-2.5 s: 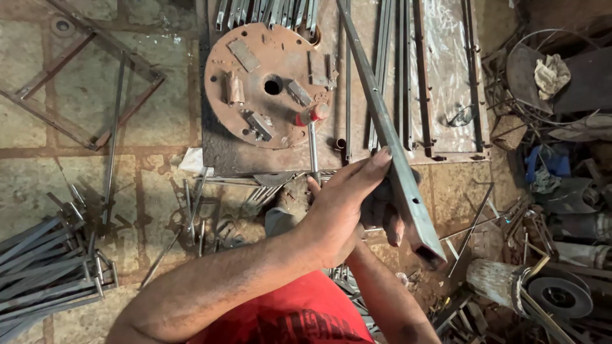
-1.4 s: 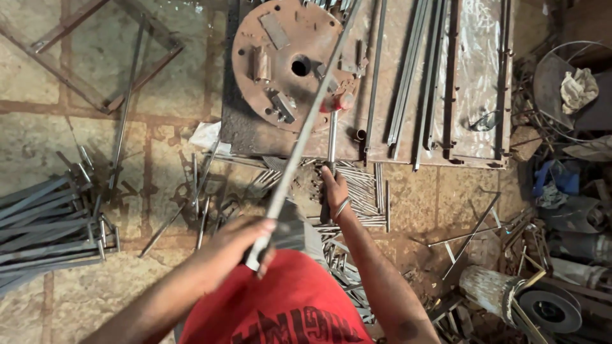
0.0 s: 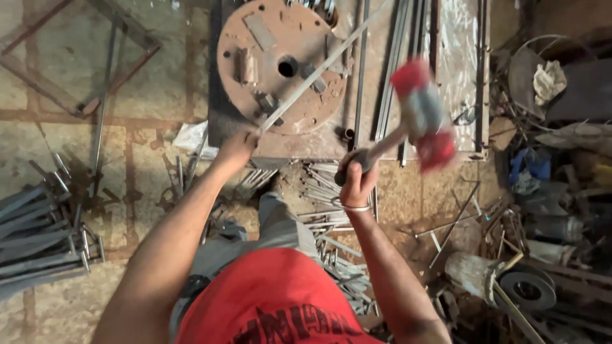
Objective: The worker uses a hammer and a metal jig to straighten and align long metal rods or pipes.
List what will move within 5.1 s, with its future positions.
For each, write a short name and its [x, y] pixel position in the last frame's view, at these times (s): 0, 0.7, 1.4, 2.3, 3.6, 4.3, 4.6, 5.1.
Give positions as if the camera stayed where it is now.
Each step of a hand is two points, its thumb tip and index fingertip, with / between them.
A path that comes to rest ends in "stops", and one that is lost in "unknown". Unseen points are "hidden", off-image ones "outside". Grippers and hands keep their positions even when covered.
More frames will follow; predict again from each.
red-faced mallet with metal handle: [397, 134] [341, 145] [411, 162] [415, 161] [296, 130] [300, 131] [306, 131] [310, 139]
long square steel tube: [325, 65] [328, 55] [352, 22] [345, 23] stops
long square steel tube: hidden [398, 43] [398, 43] [387, 52] [415, 47] [417, 54] [409, 55] [323, 64]
left hand: [255, 134]/[254, 144] [292, 155]/[291, 164] [338, 127]/[329, 122] [369, 123]/[360, 121] [419, 127]/[420, 142] [427, 116]/[430, 134] [416, 119]/[412, 130] [266, 153]/[272, 156]
right hand: [355, 162]/[350, 157] [336, 175]/[332, 186] [402, 184]/[392, 191] [406, 182]/[398, 188] [307, 174]/[303, 168] [304, 181]/[296, 176] [304, 176]/[296, 176] [306, 167]/[302, 177]

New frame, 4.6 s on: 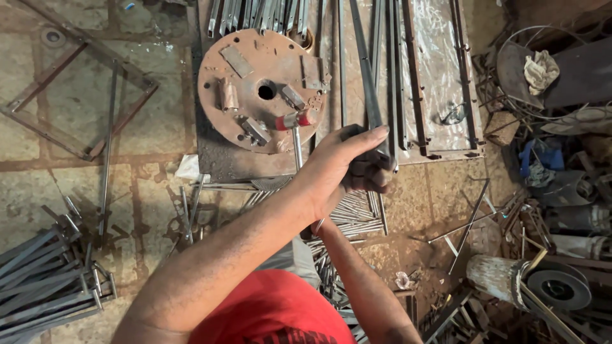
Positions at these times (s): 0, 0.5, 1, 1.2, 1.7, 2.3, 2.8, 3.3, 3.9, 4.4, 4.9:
red-faced mallet with metal handle: [297, 153] [299, 161] [298, 161] [300, 162] [437, 161] [396, 171] [431, 172] [325, 147] [307, 133] [308, 141] [308, 133]
long square steel tube: [367, 72] [294, 91] [280, 112] [258, 127] [279, 109] [254, 147] [242, 174] [252, 141] [359, 108] [384, 117] [369, 115]
left hand: [377, 131]/[378, 142] [252, 182]/[260, 184] [190, 237]/[193, 236] [162, 258]/[168, 263] [209, 201]/[207, 208] [172, 268]/[172, 279] [151, 307]/[156, 312] [178, 256]/[180, 267] [355, 120]/[369, 133] [376, 111]/[400, 118] [360, 107]/[379, 121]
right hand: [302, 196]/[294, 197] [300, 188]/[297, 198] [299, 188]/[297, 198] [301, 191]/[302, 199] [366, 177]/[360, 158] [341, 184]/[338, 170] [360, 183]/[352, 168] [318, 183]/[317, 193] [307, 196]/[304, 202] [304, 194]/[297, 195] [302, 190]/[296, 192]

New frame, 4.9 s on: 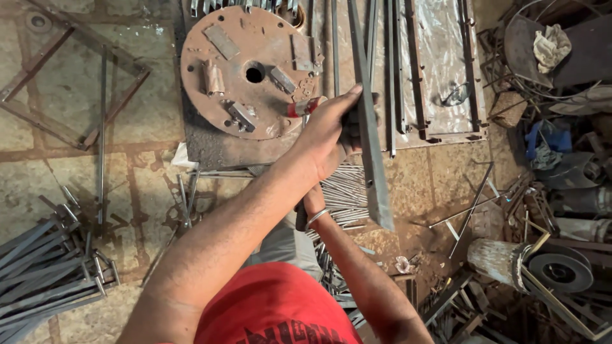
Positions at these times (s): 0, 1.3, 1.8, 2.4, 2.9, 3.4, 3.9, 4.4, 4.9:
red-faced mallet with metal handle: [305, 117] [312, 131] [296, 137] [291, 125] [293, 140] [292, 142] [299, 148] [367, 139] [332, 116]
long square steel tube: [366, 96] [274, 99] [258, 115] [312, 109] [393, 114] [379, 110] [261, 122] [252, 130] [245, 146]
left hand: [355, 87]/[376, 101] [197, 190]/[192, 198] [176, 223]/[177, 229] [301, 131]/[317, 149] [379, 106]/[398, 127] [368, 102]/[396, 115] [216, 184]/[218, 197] [164, 249]/[166, 262] [146, 274]/[149, 286]
right hand: [300, 176]/[294, 178] [308, 167]/[311, 158] [304, 173]/[307, 176] [297, 178]/[296, 182] [298, 187]/[297, 186] [291, 188]/[289, 182] [302, 173]/[298, 187] [336, 160]/[331, 156] [325, 152]/[326, 149]

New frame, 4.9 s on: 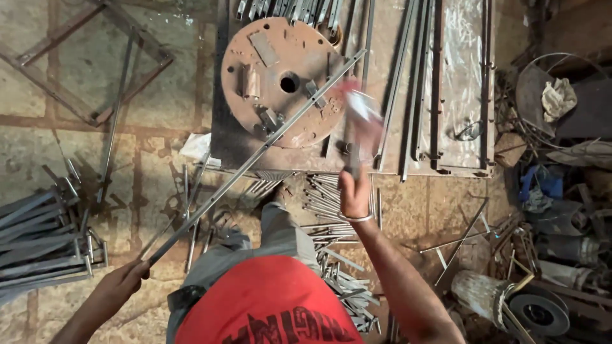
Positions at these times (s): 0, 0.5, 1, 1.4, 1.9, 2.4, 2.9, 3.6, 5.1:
red-faced mallet with metal handle: [357, 139] [333, 158] [330, 143] [330, 142] [330, 143] [326, 149] [331, 151] [331, 157] [423, 134]
long square steel tube: [260, 151] [306, 134] [429, 133] [430, 133] [432, 135] [430, 129] [421, 129] [283, 126] [236, 167]
left hand: [145, 264]/[145, 277] [275, 176]/[279, 185] [415, 121]/[441, 141] [417, 120]/[444, 137] [425, 126]/[440, 137] [425, 123]/[426, 147] [418, 123]/[419, 150] [235, 175]/[234, 180] [104, 294]/[99, 308]
right hand: [345, 172]/[345, 169] [318, 184]/[315, 192] [317, 185]/[312, 180] [313, 186]/[310, 179] [315, 189]/[313, 187] [325, 191]/[321, 192] [320, 183]/[316, 188] [321, 181]/[319, 190] [386, 182]/[366, 173]

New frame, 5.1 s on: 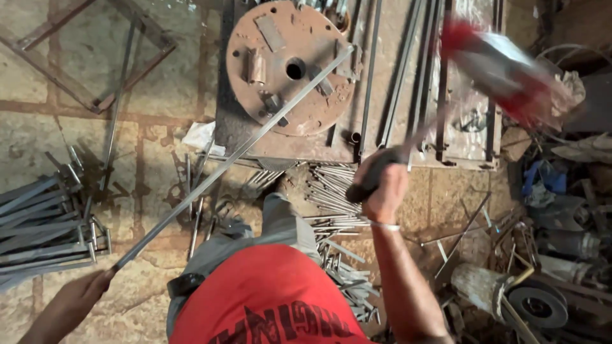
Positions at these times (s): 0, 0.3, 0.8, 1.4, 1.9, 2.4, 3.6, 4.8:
red-faced mallet with metal handle: [435, 119] [330, 137] [335, 151] [331, 139] [326, 142] [335, 123] [369, 129] [338, 152]
long square steel tube: [239, 153] [235, 165] [284, 113] [421, 118] [444, 117] [409, 109] [263, 135] [275, 121]
left hand: [107, 275]/[103, 288] [105, 287]/[104, 296] [196, 207]/[191, 223] [410, 121]/[424, 143] [434, 109]/[444, 138] [401, 111]/[407, 133] [152, 227]/[145, 239] [170, 222]/[172, 232]
right hand: [395, 169]/[374, 159] [341, 167]/[342, 162] [329, 175]/[325, 186] [325, 177]/[321, 184] [333, 184]/[329, 187] [322, 175]/[319, 173] [362, 166]/[354, 168] [332, 175]/[329, 188]

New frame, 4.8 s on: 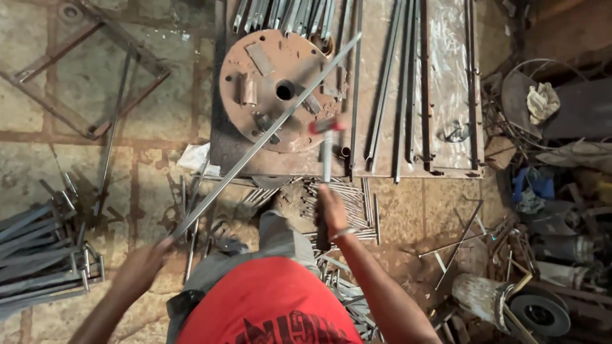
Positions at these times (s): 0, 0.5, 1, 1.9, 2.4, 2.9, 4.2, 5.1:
red-faced mallet with metal handle: [327, 162] [311, 153] [309, 158] [310, 156] [312, 161] [460, 209] [320, 168] [318, 154]
long square steel tube: [266, 137] [380, 132] [426, 132] [389, 129] [279, 131] [257, 150] [338, 129] [429, 135]
left hand: [167, 240]/[169, 251] [369, 148]/[378, 167] [415, 125]/[430, 152] [382, 131]/[392, 151] [225, 189]/[226, 203] [146, 257]/[143, 263] [315, 171]/[319, 188] [428, 146]/[432, 167]
right hand: [323, 185]/[321, 198] [305, 199]/[304, 187] [307, 195]/[301, 189] [307, 192]/[303, 194] [306, 184]/[306, 193] [395, 190]/[390, 167] [312, 192]/[311, 193] [317, 189]/[315, 187]

